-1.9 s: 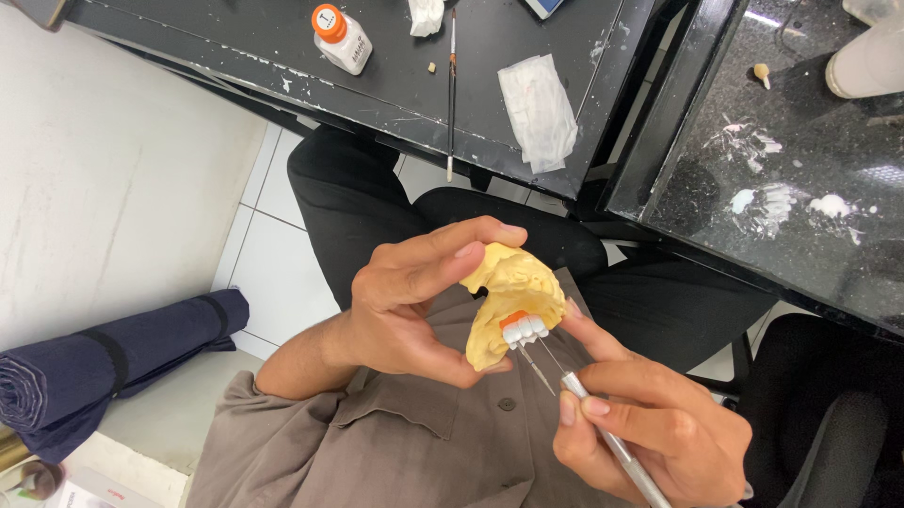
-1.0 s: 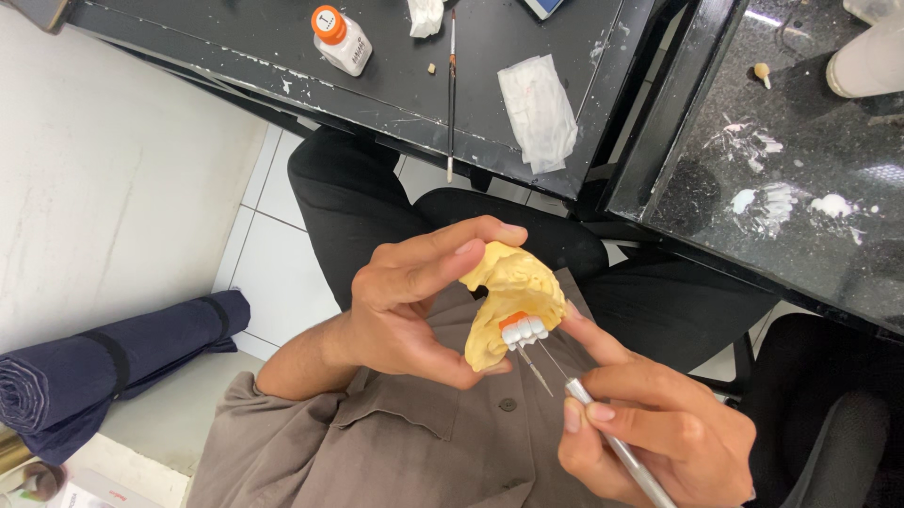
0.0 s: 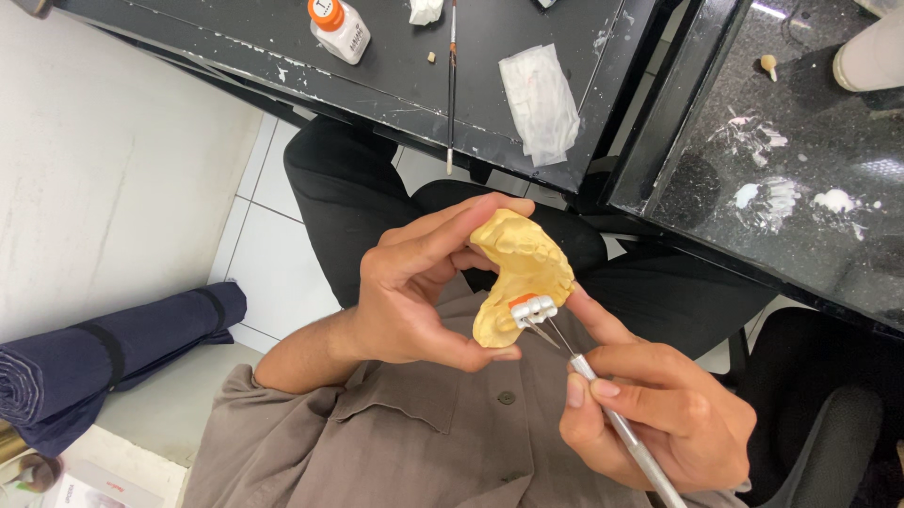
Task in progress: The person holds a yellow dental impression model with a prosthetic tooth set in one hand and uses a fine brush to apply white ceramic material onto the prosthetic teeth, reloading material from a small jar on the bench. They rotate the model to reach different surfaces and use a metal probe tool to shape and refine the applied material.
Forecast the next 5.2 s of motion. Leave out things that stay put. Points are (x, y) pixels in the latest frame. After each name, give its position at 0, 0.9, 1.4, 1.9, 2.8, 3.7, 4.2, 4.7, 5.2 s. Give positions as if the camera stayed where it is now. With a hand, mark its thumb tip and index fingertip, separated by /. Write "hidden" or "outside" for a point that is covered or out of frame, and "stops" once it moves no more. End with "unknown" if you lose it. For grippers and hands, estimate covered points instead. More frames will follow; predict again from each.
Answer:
yellow dental model with white teeth: (525, 277) (525, 278) (518, 273) (516, 268) (515, 258) (515, 260) (403, 217) (344, 213) (391, 224)
silver metal carving tool: (612, 413) (612, 413) (634, 419) (597, 399) (588, 386) (591, 389) (515, 138) (499, 85) (499, 85)
fine black-handled brush: (452, 87) (452, 87) (452, 87) (452, 87) (452, 87) (452, 87) (452, 87) (442, 84) (579, 266)
left hand: (510, 354)/(492, 205) (509, 359)/(488, 210) (490, 351)/(501, 188) (486, 327)/(509, 197) (493, 322)/(499, 181) (486, 314)/(508, 192) (366, 240)/(409, 177) (307, 232)/(350, 174) (356, 249)/(394, 181)
right hand: (573, 368)/(610, 372) (573, 372)/(611, 378) (597, 381)/(638, 377) (557, 353)/(592, 351) (543, 343)/(579, 340) (553, 349)/(587, 341) (516, 124)/(506, 104) (441, 71)/(438, 36) (566, 200)/(543, 195)

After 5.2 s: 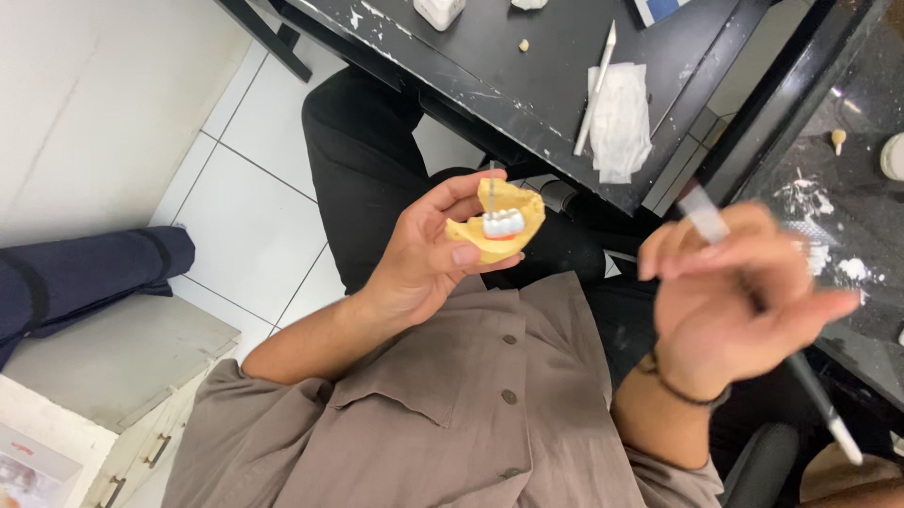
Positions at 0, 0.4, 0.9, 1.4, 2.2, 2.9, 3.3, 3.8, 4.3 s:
yellow dental model with white teeth: (501, 223) (555, 253) (569, 262) (568, 262) (570, 267) (556, 249) (558, 235) (561, 309) (566, 310)
fine black-handled brush: (770, 317) (709, 426) (710, 432) (700, 429) (675, 428) (676, 364) (653, 342) (678, 366) (725, 375)
left hand: (473, 247)/(499, 176) (534, 293)/(546, 192) (550, 314)/(552, 191) (550, 317)/(553, 191) (546, 309)/(559, 207) (565, 321)/(512, 203) (568, 304)/(520, 216) (536, 341)/(560, 277) (544, 345)/(567, 281)
right hand: (759, 249)/(708, 234) (623, 333)/(662, 337) (632, 340)/(665, 348) (624, 336)/(662, 347) (611, 344)/(651, 357) (614, 310)/(619, 261) (579, 282)/(593, 242) (603, 313)/(598, 290) (658, 311)/(633, 290)

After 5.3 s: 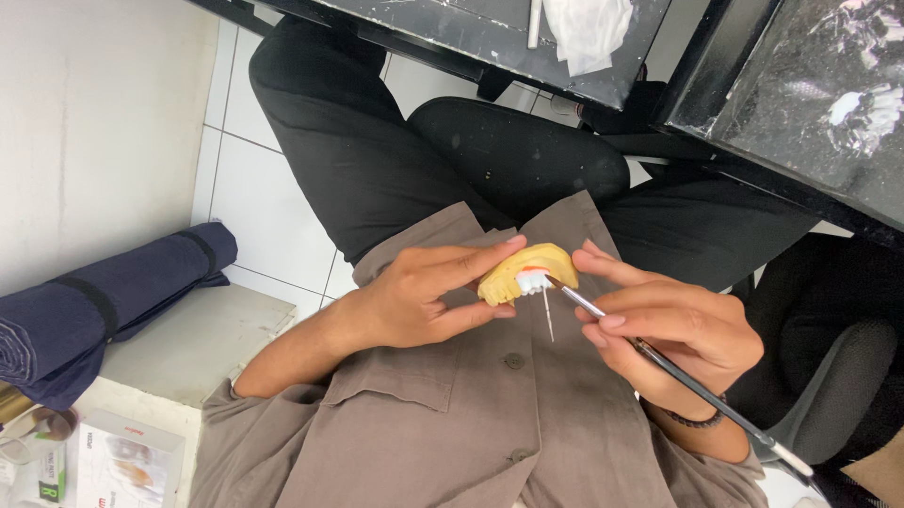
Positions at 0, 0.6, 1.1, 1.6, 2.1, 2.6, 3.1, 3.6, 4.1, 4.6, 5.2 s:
yellow dental model with white teeth: (527, 270) (513, 307) (514, 302) (514, 302) (515, 303) (517, 306) (516, 307) (515, 308) (514, 310) (521, 292) (529, 294)
fine black-handled brush: (678, 374) (698, 380) (699, 377) (696, 379) (697, 381) (698, 378) (696, 381) (692, 382) (691, 385) (739, 341) (708, 389)
left hand: (503, 318)/(520, 240) (473, 325)/(521, 276) (474, 322)/(522, 270) (475, 322)/(522, 271) (476, 319)/(524, 271) (479, 321)/(528, 275) (475, 323)/(526, 277) (478, 323)/(525, 277) (476, 321)/(526, 278) (490, 333)/(519, 254) (495, 298)/(529, 262)
right hand: (594, 326)/(608, 314) (586, 346)/(600, 339) (584, 341)/(598, 334) (583, 341)/(597, 333) (587, 344)/(601, 337) (588, 340)/(604, 333) (582, 344)/(600, 332) (578, 344)/(596, 331) (585, 347)/(598, 334) (676, 326)/(674, 306) (607, 344)/(625, 332)

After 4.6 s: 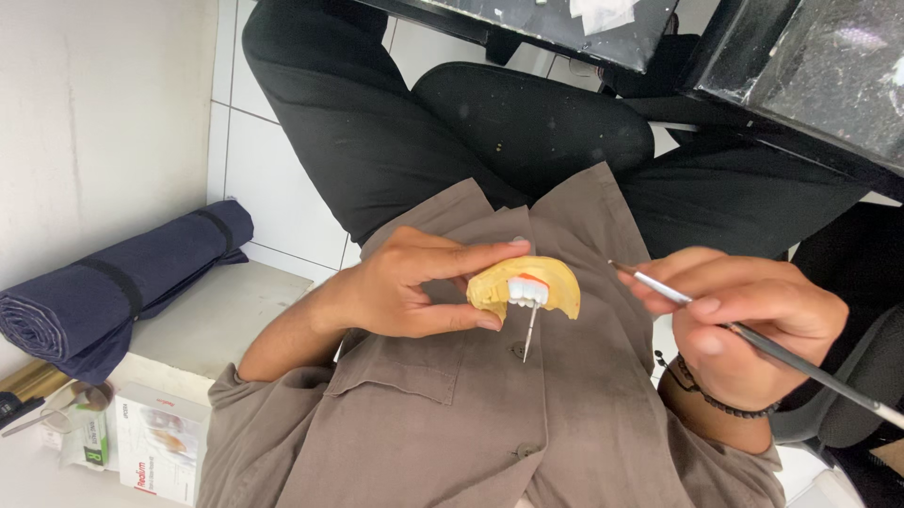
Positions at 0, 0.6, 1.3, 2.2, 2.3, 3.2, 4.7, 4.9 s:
yellow dental model with white teeth: (524, 285) (533, 286) (528, 275) (535, 235) (542, 223) (555, 201) (507, 170) (478, 165)
fine black-handled brush: (770, 347) (731, 400) (711, 393) hidden hidden hidden outside (620, 83)
left hand: (492, 327)/(522, 244) (498, 289)/(533, 254) (494, 274)/(533, 249) (509, 270)/(534, 193) (517, 264)/(544, 184) (527, 242)/(554, 160) (490, 216)/(501, 129) (468, 210)/(470, 121)
right hand: (697, 326)/(696, 304) (618, 344)/(638, 333) (589, 333)/(608, 317) outside unknown

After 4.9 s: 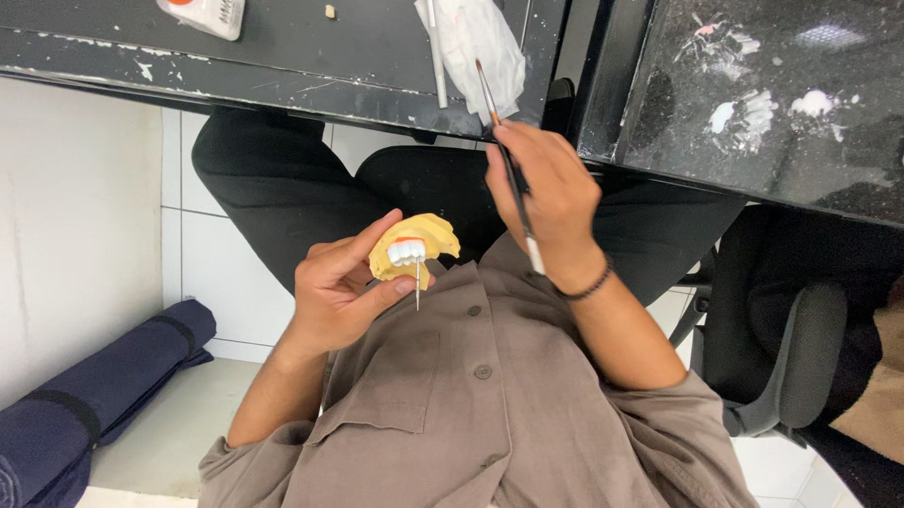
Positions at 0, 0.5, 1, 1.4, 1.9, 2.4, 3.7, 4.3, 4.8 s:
yellow dental model with white teeth: (412, 246) (406, 247) (440, 263) (450, 289) (456, 295) (472, 280) stops
fine black-handled brush: (510, 167) (556, 200) (749, 213) (822, 212) (845, 136) (872, 51) (854, 75) (862, 60) (862, 54)
left hand: (412, 283)/(399, 213) (404, 285)/(391, 216) (430, 302)/(424, 229) (428, 300)/(435, 260) (426, 296)/(441, 271) (450, 284)/(464, 249) stops
right hand: (497, 149)/(502, 129) (536, 153)/(535, 141) (725, 161)/(726, 163) (791, 146)/(806, 152) unknown

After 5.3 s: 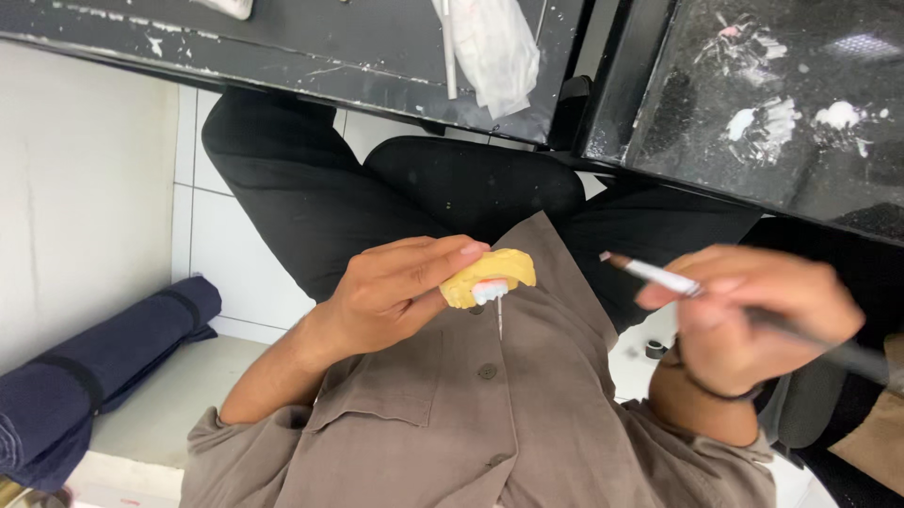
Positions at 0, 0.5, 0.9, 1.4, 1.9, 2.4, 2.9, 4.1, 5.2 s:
fine black-handled brush: (763, 319) (628, 388) (618, 384) (629, 383) (634, 383) (637, 389) (621, 391) (602, 404) (599, 402)
left hand: (458, 282)/(475, 241) (450, 294)/(473, 262) (448, 294)/(470, 263) (445, 294)/(474, 268) (444, 293)/(476, 267) stops
right hand: (707, 290)/(723, 282) (549, 334)/(567, 336) (537, 336)/(550, 332) (545, 334)/(557, 331) (543, 332)/(559, 329) (545, 334)/(563, 331) (540, 339)/(556, 336) (523, 336)/(542, 329) (521, 339)/(539, 329)

